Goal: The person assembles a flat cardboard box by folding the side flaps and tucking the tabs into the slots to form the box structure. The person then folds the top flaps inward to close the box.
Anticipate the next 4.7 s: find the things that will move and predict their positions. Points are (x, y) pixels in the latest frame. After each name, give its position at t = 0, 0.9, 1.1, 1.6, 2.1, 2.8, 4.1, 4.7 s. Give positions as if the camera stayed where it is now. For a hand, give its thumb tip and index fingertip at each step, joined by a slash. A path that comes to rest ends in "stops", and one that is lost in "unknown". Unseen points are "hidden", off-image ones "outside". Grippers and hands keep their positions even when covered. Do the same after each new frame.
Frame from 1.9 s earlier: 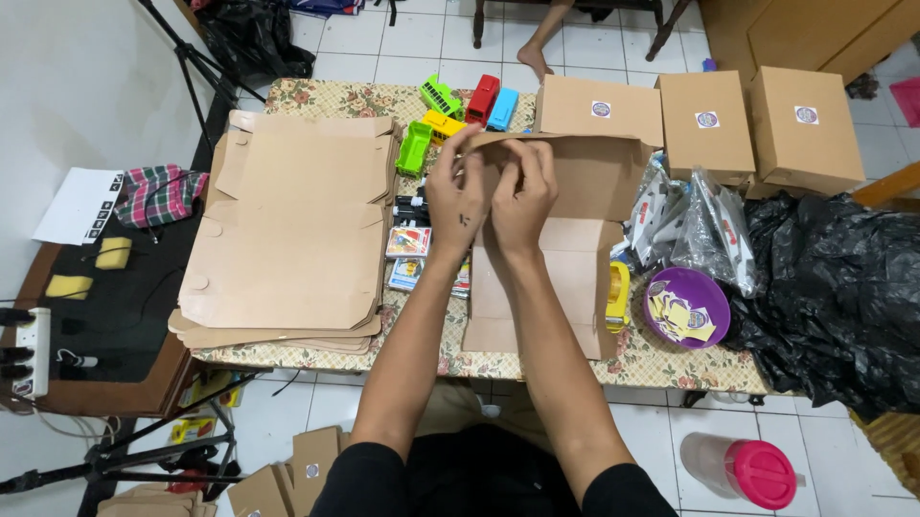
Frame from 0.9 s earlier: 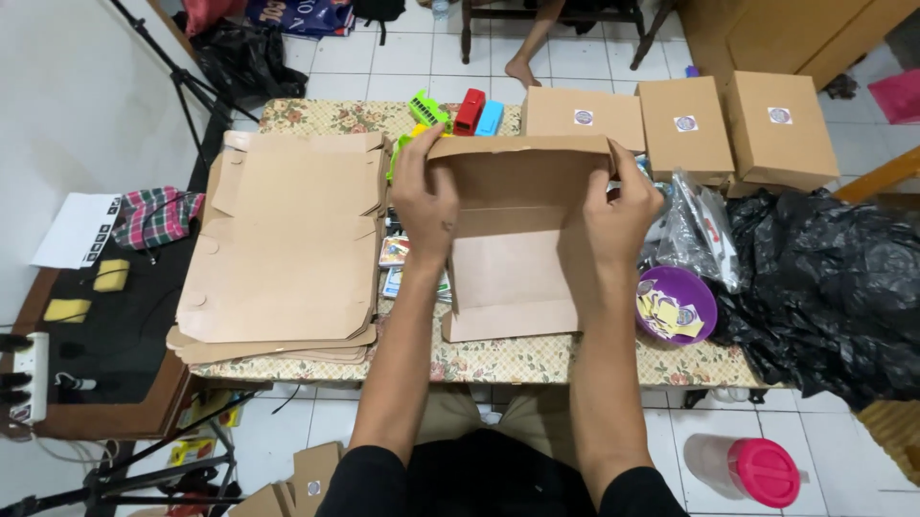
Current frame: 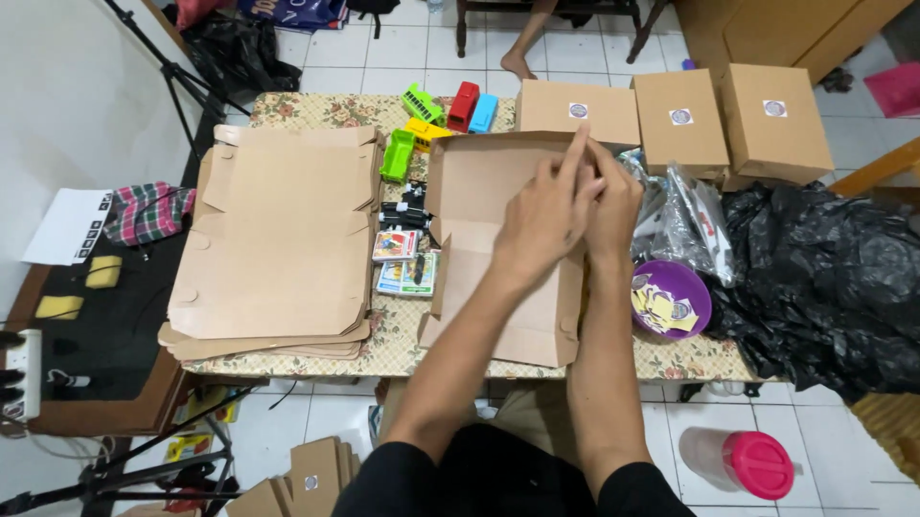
brown folding cardboard box: (503, 244) (518, 232) (516, 233) (513, 233) (512, 234) (507, 233) (558, 225) (562, 227)
red toy bus: (463, 105) (463, 105) (463, 105) (463, 105) (463, 105) (463, 105) (463, 105) (467, 85)
left hand: (598, 182)/(586, 127) (586, 153)/(555, 126) (583, 151)/(578, 143) (580, 156)/(576, 147) (583, 159)/(578, 148) (575, 155)/(578, 149) (450, 138)/(453, 109) (491, 118)/(486, 78)
right hand: (585, 162)/(579, 142) (616, 152)/(614, 149) (607, 150)/(603, 148) (595, 153)/(595, 149) (594, 153)/(592, 153) (599, 155)/(594, 157) (686, 175)/(688, 144) (679, 162)/(680, 131)

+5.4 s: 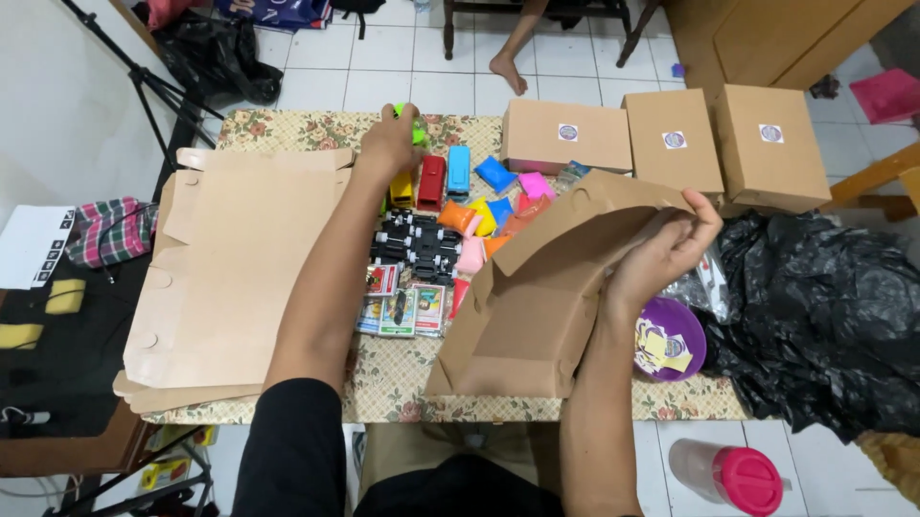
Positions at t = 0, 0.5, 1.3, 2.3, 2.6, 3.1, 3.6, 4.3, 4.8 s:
brown folding cardboard box: (553, 292) (523, 284) (512, 302) (491, 312) (491, 310) (454, 257) (489, 217) (549, 222) (568, 217)
green toy bus with black windows: (413, 126) (398, 150) (361, 194) stops
left hand: (420, 155)/(412, 117) (410, 183)/(400, 120) (448, 179)/(463, 154) (398, 209)/(415, 158) (407, 216)/(410, 164) (339, 200)/(324, 171) (397, 199)/(393, 174) (444, 220)/(443, 193) (458, 221)/(456, 206)
right hand: (685, 215)/(692, 190) (639, 211)/(639, 180) (636, 217)/(647, 197) (606, 223)/(595, 222) (607, 224)/(587, 242) (530, 237)/(531, 226) (605, 217)/(582, 202) (679, 248)/(674, 214) (702, 242)/(704, 210)

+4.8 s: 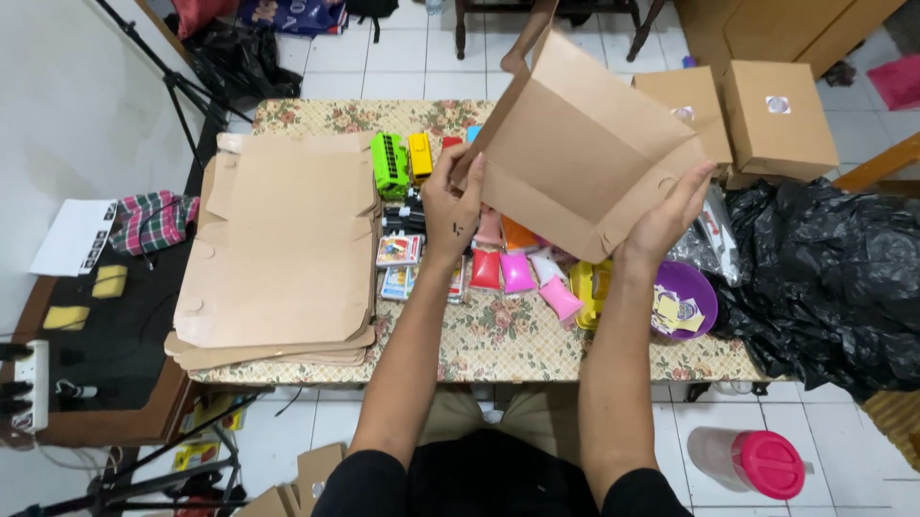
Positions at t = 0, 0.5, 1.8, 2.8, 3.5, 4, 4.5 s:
brown folding cardboard box: (582, 151) (588, 184) (604, 197) (619, 199) (628, 192) stops
left hand: (484, 158)/(482, 146) (499, 176)/(508, 160) (509, 188)/(519, 196) (545, 211)/(542, 196) (548, 213)/(542, 206) (549, 217)/(544, 210) (552, 216)/(550, 204)
right hand: (702, 162)/(704, 143) (668, 179)/(684, 162) (498, 248)/(505, 235) (555, 224)/(552, 211) (566, 224)/(569, 207) (568, 221)/(565, 206) (552, 222)/(560, 198)

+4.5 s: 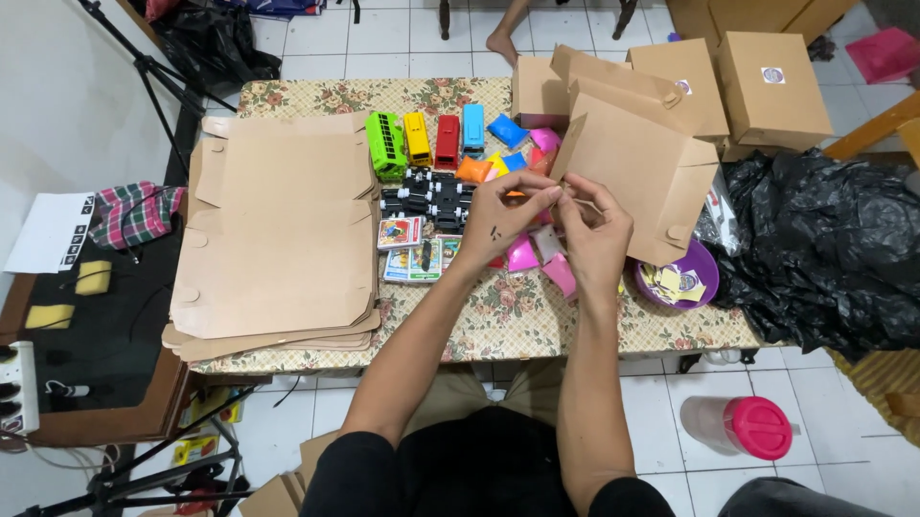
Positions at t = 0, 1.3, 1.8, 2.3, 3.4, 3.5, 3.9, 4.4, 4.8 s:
brown folding cardboard box: (632, 162) (600, 172) (555, 172) (564, 156) (526, 158) stops
left hand: (561, 194)/(558, 183) (541, 169)/(539, 145) (480, 148)/(481, 126) (506, 167)/(489, 147) (575, 218)/(572, 202) (577, 216)/(577, 193) (582, 208)/(571, 193) (573, 202)/(568, 183) (575, 205)/(569, 195)
right hand: (561, 200)/(568, 175) (519, 206)/(519, 212) (628, 194)/(656, 175) (631, 198)/(620, 190) (609, 206)/(607, 212) (605, 202)/(607, 207) (583, 213)/(597, 211) stops

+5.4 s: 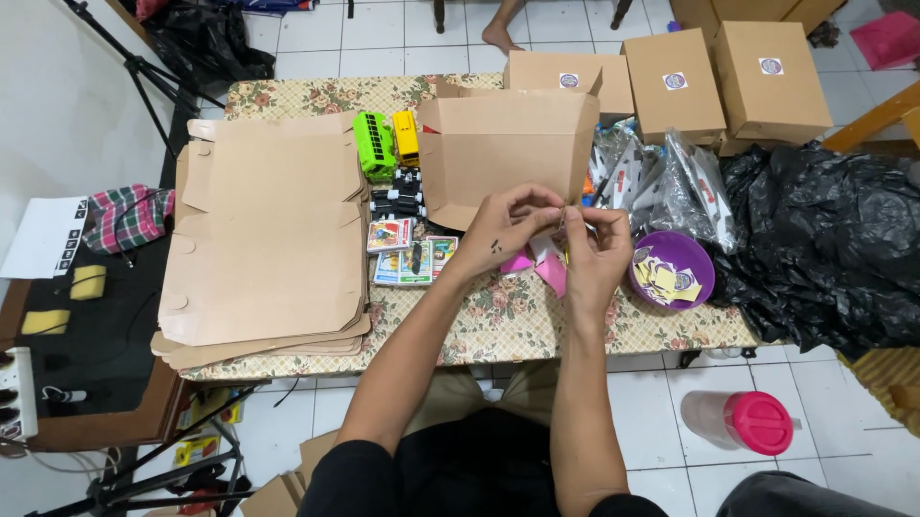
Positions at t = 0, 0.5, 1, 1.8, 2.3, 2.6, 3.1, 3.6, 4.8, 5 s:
brown folding cardboard box: (506, 158) (501, 157) (502, 156) (507, 172) (512, 179) (519, 187) (515, 192) (505, 181) (503, 123) (503, 122)
left hand: (560, 215)/(561, 204) (552, 216)/(558, 202) (565, 219)/(561, 209) (568, 242)/(561, 239) (569, 254)/(568, 226) (539, 182)/(545, 145) (539, 198)/(533, 160) (524, 192)/(549, 179) (398, 147)/(393, 118) (409, 153)/(413, 107)
right hand: (567, 211)/(581, 214) (571, 208)/(567, 217) (576, 209)/(570, 217) (570, 197)/(597, 169) (588, 191)/(606, 170) (592, 196)/(606, 172) (595, 221)/(591, 194) (578, 206)/(578, 176) (575, 136)/(594, 118) (562, 141)/(589, 124)

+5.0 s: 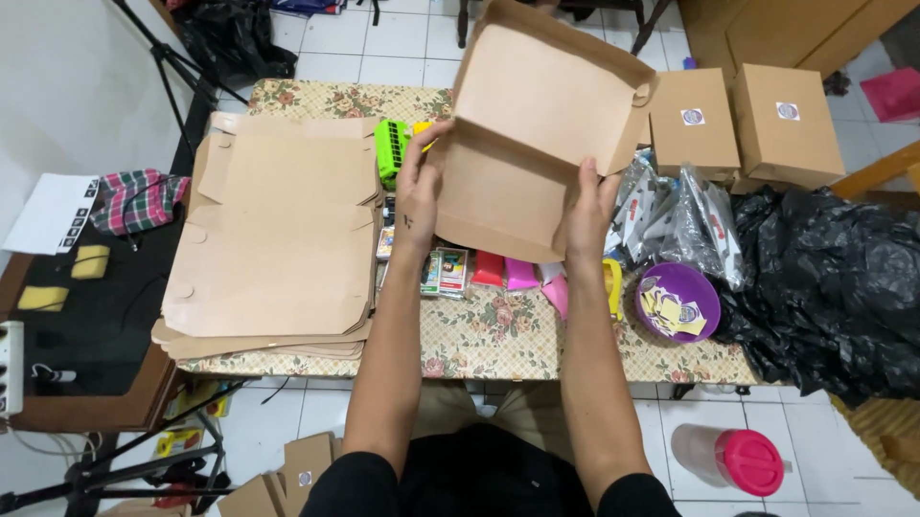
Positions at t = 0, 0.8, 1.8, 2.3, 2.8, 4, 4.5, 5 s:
brown folding cardboard box: (535, 141) (506, 162) (490, 158) (485, 155) stops
left hand: (441, 162)/(451, 118) (487, 155)/(494, 138) (559, 188)/(555, 158) (560, 180)/(537, 148) (556, 179)/(538, 165) (550, 177)/(548, 172) stops
right hand: (590, 165)/(616, 151) (564, 170)/(580, 150) (581, 170)/(574, 167) (577, 171)/(564, 176) (583, 167)/(568, 174) (570, 171)/(563, 173) stops

